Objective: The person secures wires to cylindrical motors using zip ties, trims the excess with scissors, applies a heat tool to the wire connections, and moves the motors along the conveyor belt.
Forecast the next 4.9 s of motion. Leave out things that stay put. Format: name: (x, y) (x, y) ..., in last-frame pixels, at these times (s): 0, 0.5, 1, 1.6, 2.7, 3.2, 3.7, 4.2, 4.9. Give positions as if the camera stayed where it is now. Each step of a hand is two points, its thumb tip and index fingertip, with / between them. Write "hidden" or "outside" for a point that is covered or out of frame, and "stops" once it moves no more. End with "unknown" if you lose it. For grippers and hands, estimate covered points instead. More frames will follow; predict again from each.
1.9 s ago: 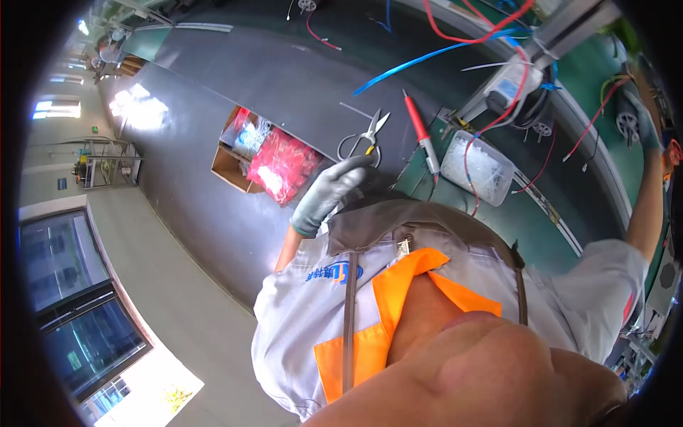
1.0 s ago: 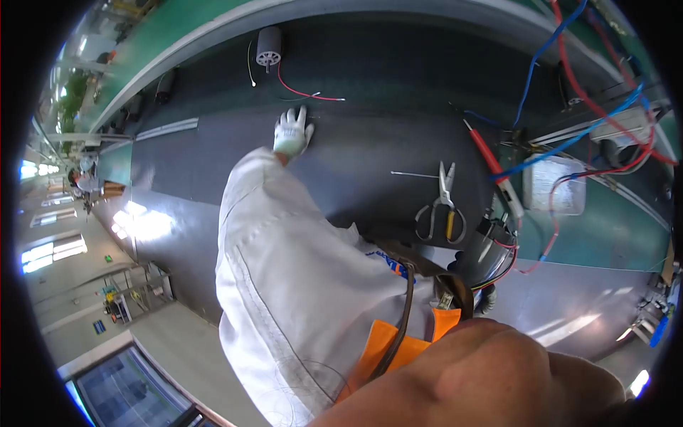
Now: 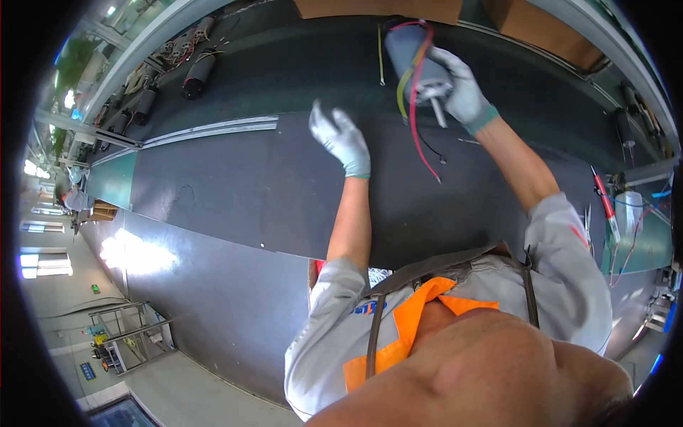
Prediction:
grey cylindrical motor with wires: (416, 59) (321, 48) stops
grey cylindrical motor with wires: (404, 42) (404, 42) (389, 40) (452, 71) (525, 216) (513, 216) (517, 221) (539, 231) (533, 231)
white zip tie: (470, 141) (470, 141) (470, 141) (470, 141) (470, 141) (470, 141) (576, 232) (597, 213) (541, 201)
left hand: (336, 112)/(319, 104) (333, 106)/(312, 100) (349, 104)/(330, 93) (433, 76)/(424, 60) (526, 207)/(525, 207) (556, 193)/(527, 203) (555, 200)/(543, 198) (576, 221)/(553, 220) (564, 196)/(555, 209)
right hand: (444, 53)/(419, 53) (353, 38)/(358, 34) (390, 63)/(409, 43) (493, 84)/(481, 56) (546, 255)/(558, 231) (462, 270)/(463, 260) (582, 240)/(582, 232) (596, 232)/(594, 227) (554, 235)/(560, 228)

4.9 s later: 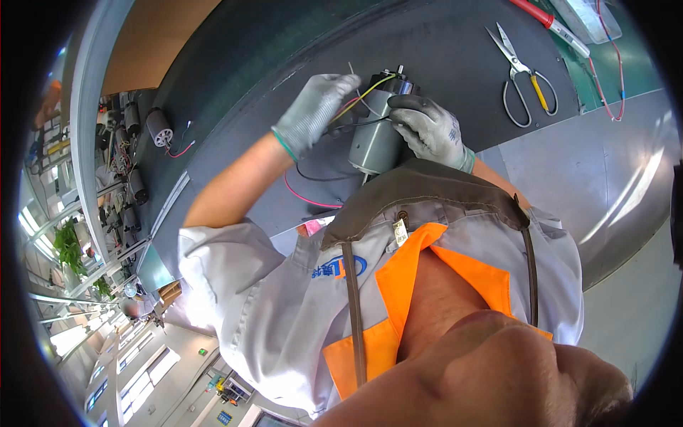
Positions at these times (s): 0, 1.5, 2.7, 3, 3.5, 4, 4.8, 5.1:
grey cylindrical motor with wires: (378, 133) (395, 125) (409, 121) (416, 118) (407, 122) stops
scissors with yellow handle: (519, 68) (519, 68) (519, 68) (519, 68) (519, 68) (519, 68) (475, 92) (483, 91)
white zip tie: (361, 94) (404, 64) (424, 68) (422, 60) (441, 84) (438, 36) (420, 40) (395, 50)
left hand: (357, 76)/(364, 99) (396, 72)/(396, 67) (405, 73)/(405, 55) (406, 72)/(405, 61) (408, 89)/(411, 82) (420, 89)/(413, 71) (416, 23)/(431, 33) (387, 23)/(403, 31)
right hand: (397, 127)/(393, 116) (418, 68)/(405, 44) (440, 61)/(439, 57) (433, 40)/(435, 38) (451, 62)/(451, 68) (502, 44)/(509, 34) (472, 113)/(471, 78) (479, 117)/(488, 97)

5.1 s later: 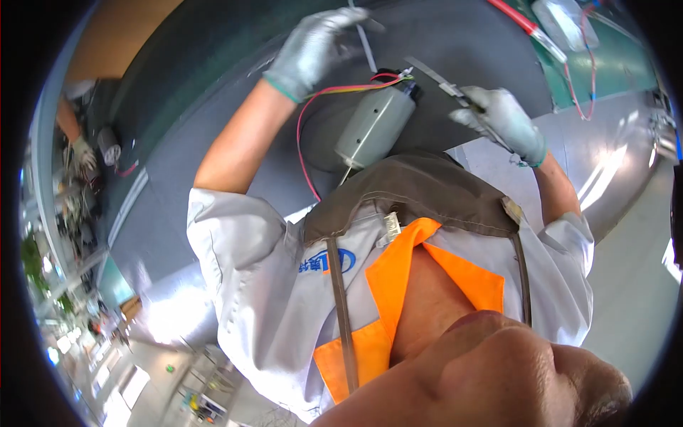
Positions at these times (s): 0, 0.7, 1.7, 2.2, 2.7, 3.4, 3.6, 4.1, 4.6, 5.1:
grey cylindrical motor with wires: (376, 126) (389, 127) outside stops
scissors with yellow handle: (457, 94) (512, 77) stops
red and white probe tool: (528, 28) (528, 28) (528, 28) (528, 28) (528, 28) (528, 28) (528, 28) outside outside (528, 16)
blue test lead with clip: outside outside (440, 45) (427, 30) (421, 28) (402, 34) (383, 40) (358, 44) (366, 44) (394, 47)
left hand: (359, 14)/(376, 24) (392, 143)/(372, 83) (338, 20)/(357, 20) outside outside (328, 7)/(355, 10) (338, 12)/(359, 12) (300, 18)/(324, 10) (307, 17)/(328, 6) (335, 11)/(352, 12)
right hand: (454, 122)/(463, 101) (417, 115)/(406, 125) (417, 57)/(411, 60) (410, 23)/outside (403, 21)/outside (380, 22)/outside (371, 47)/(355, 2) (510, 17)/outside outside (437, 42)/(414, 28)

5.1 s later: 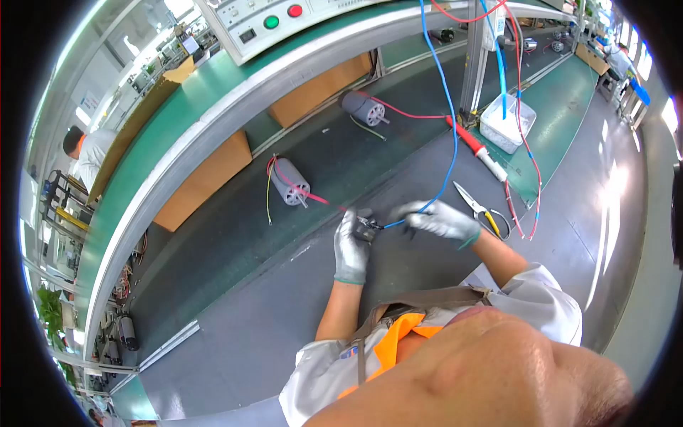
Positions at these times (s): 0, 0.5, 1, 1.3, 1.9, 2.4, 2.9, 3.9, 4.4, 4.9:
grey cylindrical motor with wires: (363, 108) (363, 108) (351, 120) (346, 211) (368, 275) (373, 272) (371, 273) (394, 275) stops
blue test lead with clip: (391, 225) (445, 145) stops
left hand: (348, 214)/(358, 212) (321, 236)/(305, 219) (357, 224)/(350, 209) (329, 222)/(309, 212) (340, 260)/(324, 247) (353, 241)/(351, 259) (346, 248)/(349, 251) (380, 249)/(376, 247) (376, 257)/(369, 259) (367, 257)/(367, 268)
right hand: (408, 225)/(396, 216) (387, 159)/(382, 141) (362, 137)/(370, 115) (370, 245)/(353, 220) (367, 219)/(350, 212) (346, 370)/(346, 361) (499, 160)/(490, 151) (508, 128)/(508, 127) (511, 121)/(512, 120) (440, 197)/(434, 196)

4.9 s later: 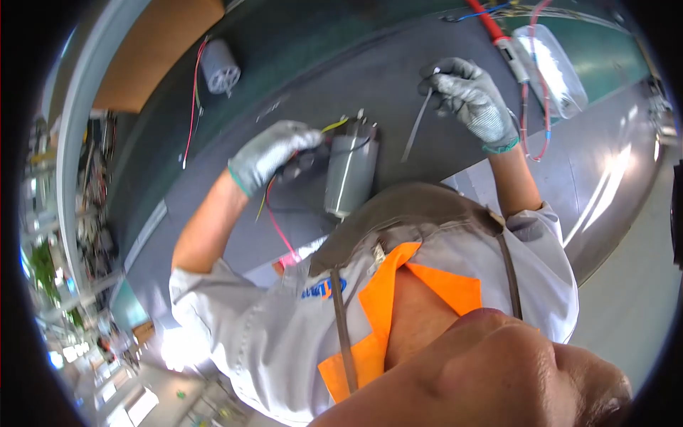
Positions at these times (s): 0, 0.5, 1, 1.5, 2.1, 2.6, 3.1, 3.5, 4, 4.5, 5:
grey cylindrical motor with wires: (350, 171) (345, 176) (349, 170) (362, 170) (374, 172) (376, 173) (385, 168) (381, 155) (381, 155) (381, 155) (347, 36)
scissors with yellow handle: (492, 104) (492, 104) (492, 104) (492, 104) (492, 104) (492, 104) (492, 104) (497, 124) (443, 130) (481, 84) (483, 68)
white zip tie: (418, 117) (335, 148) (349, 113) hidden hidden (403, 134) (423, 94) (414, 80) (397, 81) hidden hidden
left hand: (319, 138)/(320, 151) (317, 132)/(326, 144) (342, 126)/(343, 121) (363, 118)/(365, 111) (363, 124)/(362, 116) (374, 137)/(380, 128) (389, 138)/(388, 121) (415, 90)/(415, 105) (386, 64)/(403, 72) (304, 197)/(282, 149) (335, 35)/(309, 29)
right hand: (438, 77)/(430, 73) (359, 164)/(348, 155) (360, 109)/(352, 92) (373, 113)/(360, 102) (390, 82)/(391, 80) (411, 107)/(404, 110) (462, 85)/(464, 73) (511, 149)/(508, 115) (440, 149)/(440, 118) (452, 112)/(457, 114) (367, 30)/(366, 31)

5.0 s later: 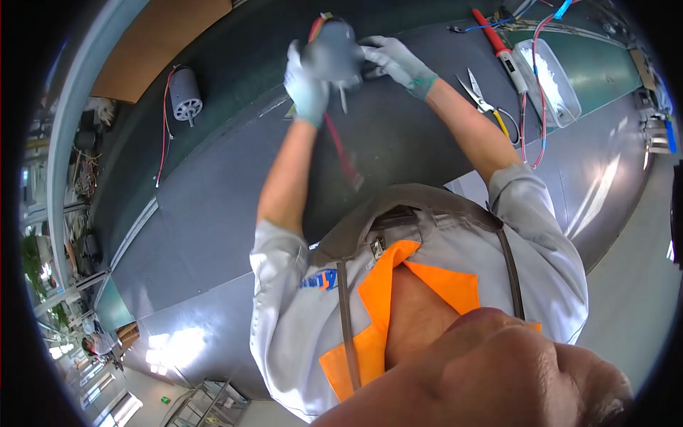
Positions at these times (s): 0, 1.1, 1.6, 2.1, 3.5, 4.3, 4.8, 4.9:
grey cylindrical motor with wires: (334, 51) (284, 19) stops
red and white probe tool: (501, 50) (501, 50) (501, 50) (501, 50) (501, 50) (501, 50) (499, 28) (486, 24)
blue test lead with clip: (470, 29) (431, 47) (430, 77) (403, 70) (407, 61) (400, 60) (375, 58) (372, 59)
left hand: (321, 49)/(294, 41) (327, 57)/(336, 60) (320, 45)/(324, 47) (304, 59)/(319, 56) (333, 43)/(351, 44) (341, 51)/(360, 53) (325, 54)/(338, 49) (323, 55)/(335, 51)
right hand: (357, 45)/(356, 45) (414, 70)/(404, 66) (406, 80)/(403, 71) (382, 69)/(378, 45) (381, 64)/(370, 37) (376, 68)/(361, 42) (507, 47)/(514, 45) (494, 43)/(501, 35)

